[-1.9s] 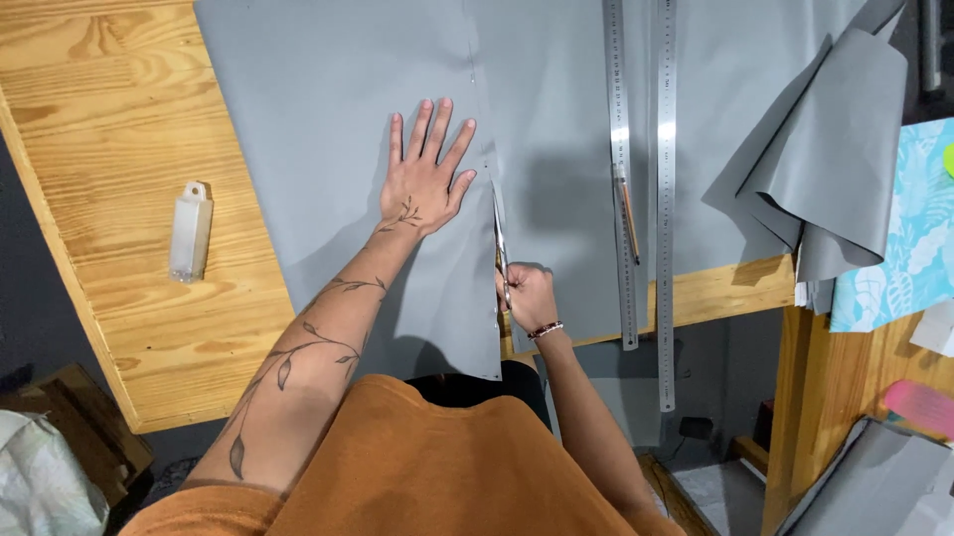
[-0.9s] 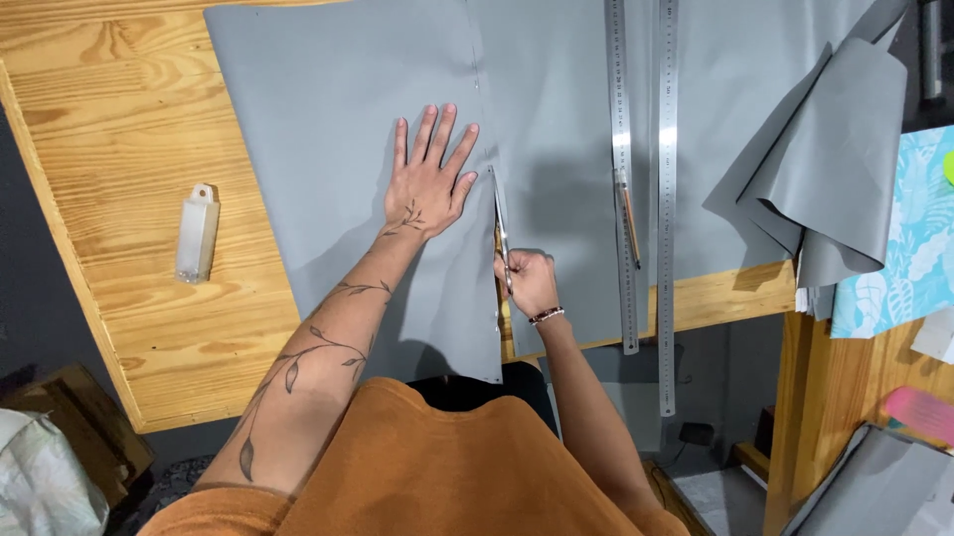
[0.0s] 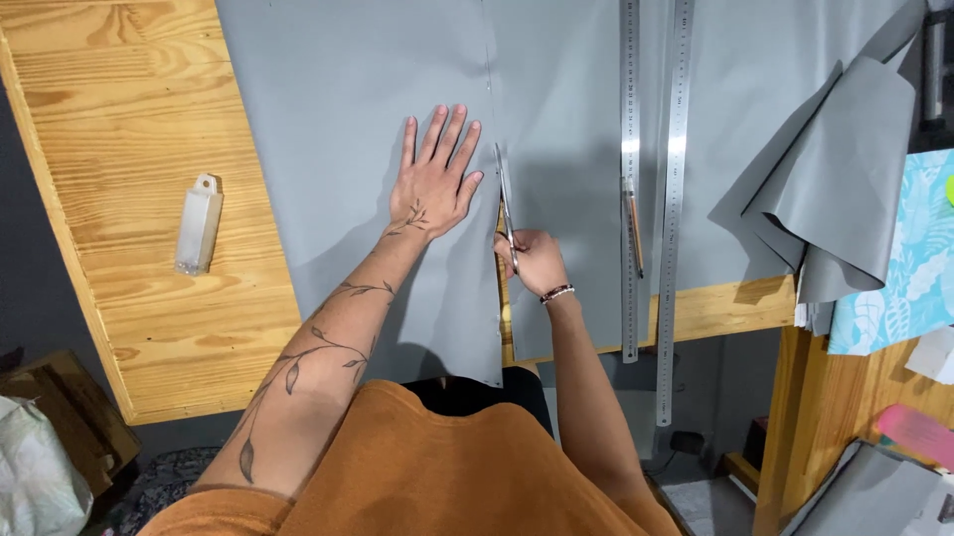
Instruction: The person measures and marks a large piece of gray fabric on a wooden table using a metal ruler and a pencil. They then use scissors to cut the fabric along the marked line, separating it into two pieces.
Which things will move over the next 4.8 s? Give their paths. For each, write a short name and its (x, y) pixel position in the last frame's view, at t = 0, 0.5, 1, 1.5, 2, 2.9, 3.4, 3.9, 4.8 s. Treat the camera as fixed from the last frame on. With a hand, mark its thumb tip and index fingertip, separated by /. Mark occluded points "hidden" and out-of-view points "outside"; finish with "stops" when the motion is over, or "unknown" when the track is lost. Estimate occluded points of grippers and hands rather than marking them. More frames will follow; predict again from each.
metal scissors: (507, 216) (505, 217) (502, 202) (503, 203) (502, 206) (504, 185) (503, 168) (502, 171) (500, 153)
left hand: (482, 171)/(480, 123) (481, 170)/(480, 122) (480, 161)/(478, 115) (484, 83)/(495, 39) (484, 75)/(497, 42) (482, 60)/(498, 38) (481, 62)/(499, 37) (480, 64)/(498, 36) (477, 66)/(485, 26)
right hand: (487, 239)/(505, 268) (486, 240)/(502, 268) (484, 224)/(497, 256) (486, 225)/(499, 256) (484, 225)/(496, 255) (484, 203)/(499, 238) (483, 192)/(500, 228) (488, 196)/(501, 226) (486, 177)/(497, 207)

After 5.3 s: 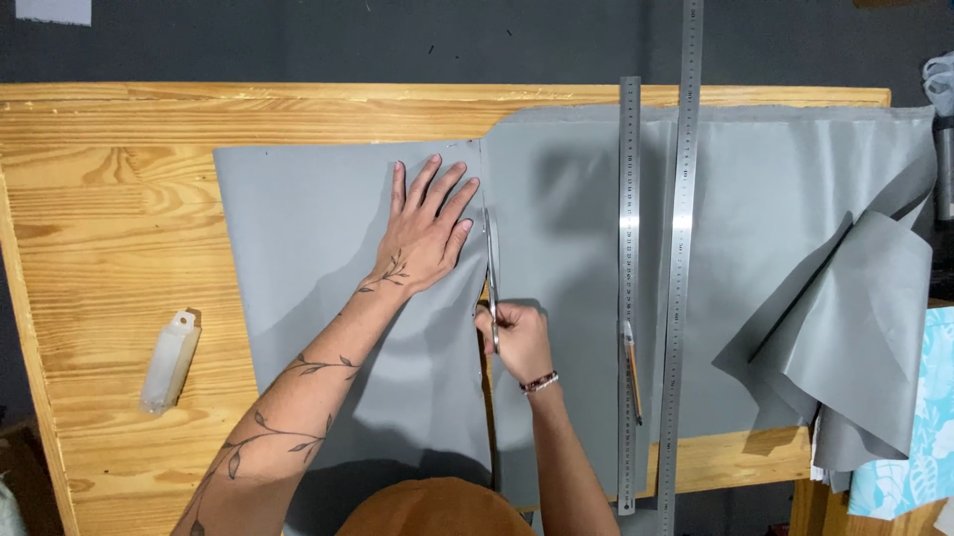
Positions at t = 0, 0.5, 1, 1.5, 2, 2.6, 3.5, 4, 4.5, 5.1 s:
metal scissors: (492, 284) (492, 280) (493, 271) (498, 266) (505, 265) (503, 260) (504, 256) (501, 249) stops
gray fabric panel: (365, 323) (365, 323) (365, 323) (365, 323) (384, 314) stops
left hand: (469, 220)/(478, 184) (469, 218)/(476, 182) (463, 214)/(470, 179) (457, 185)/(457, 151) (486, 163)/(435, 146) (478, 162)/(447, 169) (475, 180)/(466, 180) (480, 183)/(473, 178) stops
right hand: (475, 313)/(486, 344) (478, 308)/(488, 337) (477, 300)/(486, 329) (478, 293)/(486, 321) (477, 296)/(495, 316) (480, 296)/(496, 315) (481, 296)/(499, 318) (474, 282)/(494, 311) stops

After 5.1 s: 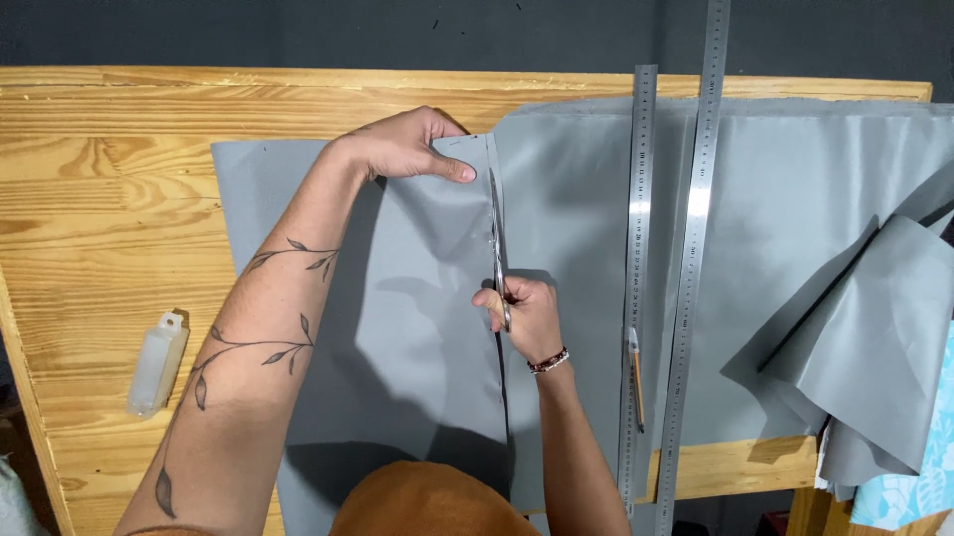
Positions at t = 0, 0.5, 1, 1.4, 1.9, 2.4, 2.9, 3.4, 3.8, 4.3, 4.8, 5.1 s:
metal scissors: (496, 255) (499, 226) (498, 227) (497, 224) (495, 214) (495, 206) (532, 225) (586, 226) stops
gray fabric panel: (373, 320) (377, 322) (378, 323) (377, 321) (376, 321) (379, 321) (370, 327) (360, 331) (333, 338) (338, 349) (367, 328) (367, 328)
thin gray fabric strip: hidden hidden hidden hidden hidden hidden hidden hidden (496, 311) (497, 333) (798, 343) outside
left hand: (482, 183)/(474, 175) (466, 139)/(466, 156) (466, 137)/(473, 151) (473, 141)/(479, 148) (475, 139)/(476, 145) (471, 140)/(473, 145) (453, 133)/(455, 140) (489, 296)/(471, 214) (459, 282)/(439, 204) (481, 365)/(464, 284) (495, 371)/(472, 286) (488, 349)/(464, 267)
right hand: (468, 288)/(487, 317) (471, 256)/(495, 284) (468, 256)/(492, 287) (467, 254)/(491, 283) (464, 247)/(492, 279) (466, 238)/(495, 269) (496, 240)/(531, 278) (579, 281)/(617, 251) (487, 314)/(510, 289) (493, 342)/(503, 317) (873, 347)/(848, 348) outside

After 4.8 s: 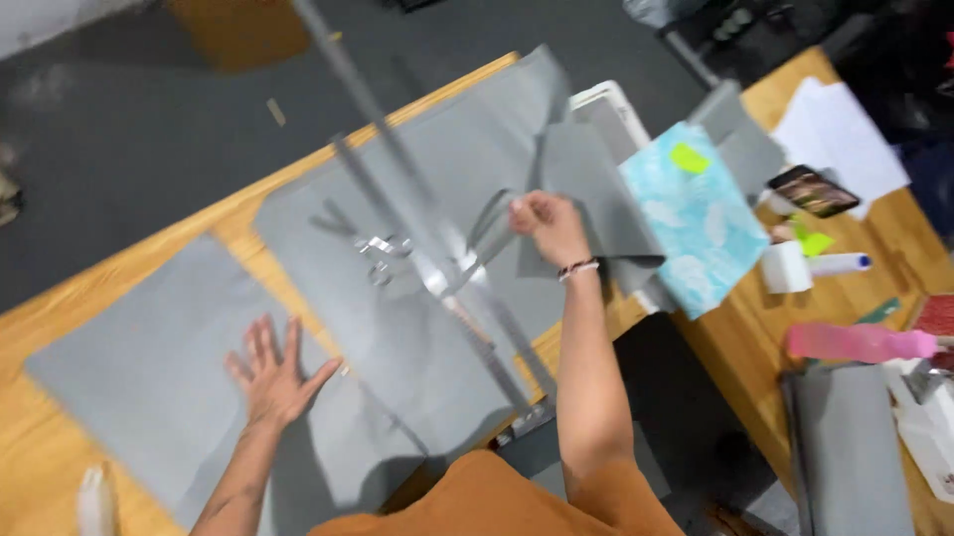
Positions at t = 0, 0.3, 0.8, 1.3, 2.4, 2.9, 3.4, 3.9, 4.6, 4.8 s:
gray fabric panel: (216, 395) (216, 395) (216, 395) (216, 395) (179, 458) (198, 425) (201, 423) (223, 402) (231, 390) (247, 395)
thin gray fabric strip: (486, 226) (642, 82) hidden hidden hidden hidden hidden hidden hidden hidden
left hand: (338, 362)/(295, 319) (336, 355)/(289, 313) (335, 356)/(292, 316) (313, 408)/(288, 375) (397, 504)/(390, 459) (402, 469)/(406, 444) (406, 388)/(404, 377) (402, 376)/(400, 366) (402, 356)/(400, 349) (409, 351)/(410, 344)
right hand: (515, 202)/(513, 212) (662, 80)/(663, 86) (524, 176)/(522, 164) (378, 377)/(375, 367) (390, 476)/(390, 460) (412, 461)/(406, 456) (416, 396)/(418, 386) (434, 377)/(434, 373) (427, 349)/(429, 343) (438, 338)/(439, 334)

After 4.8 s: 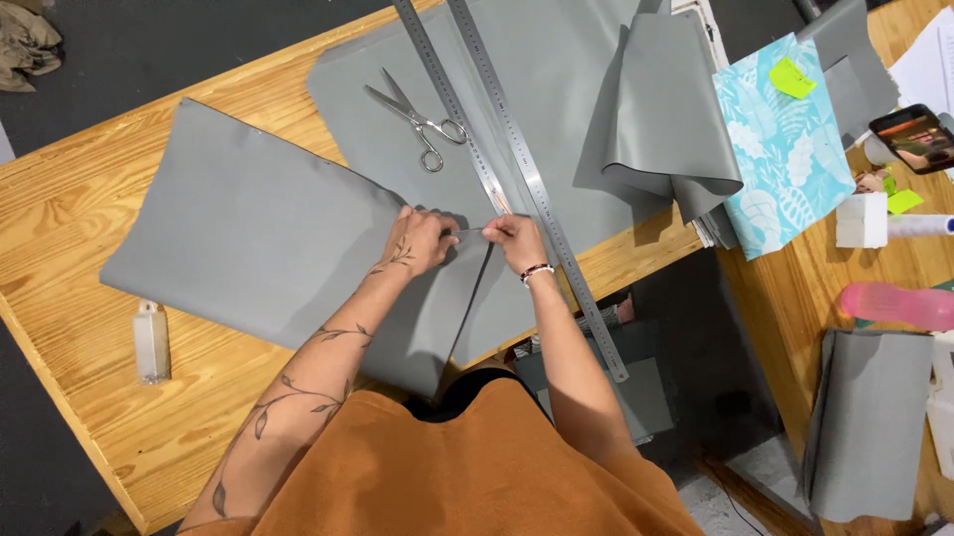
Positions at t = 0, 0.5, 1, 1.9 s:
gray fabric panel: (295, 249) (319, 253) (359, 253) (342, 260)
translucent plastic case: (151, 342) (157, 352) (163, 356) (155, 371)
left hand: (454, 238)/(456, 232) (478, 239)/(477, 234) (475, 208)/(477, 204) (403, 185)/(400, 179)
right hand: (482, 232)/(484, 229) (510, 187)/(509, 187) (493, 219)/(496, 215) (468, 219)/(469, 221)

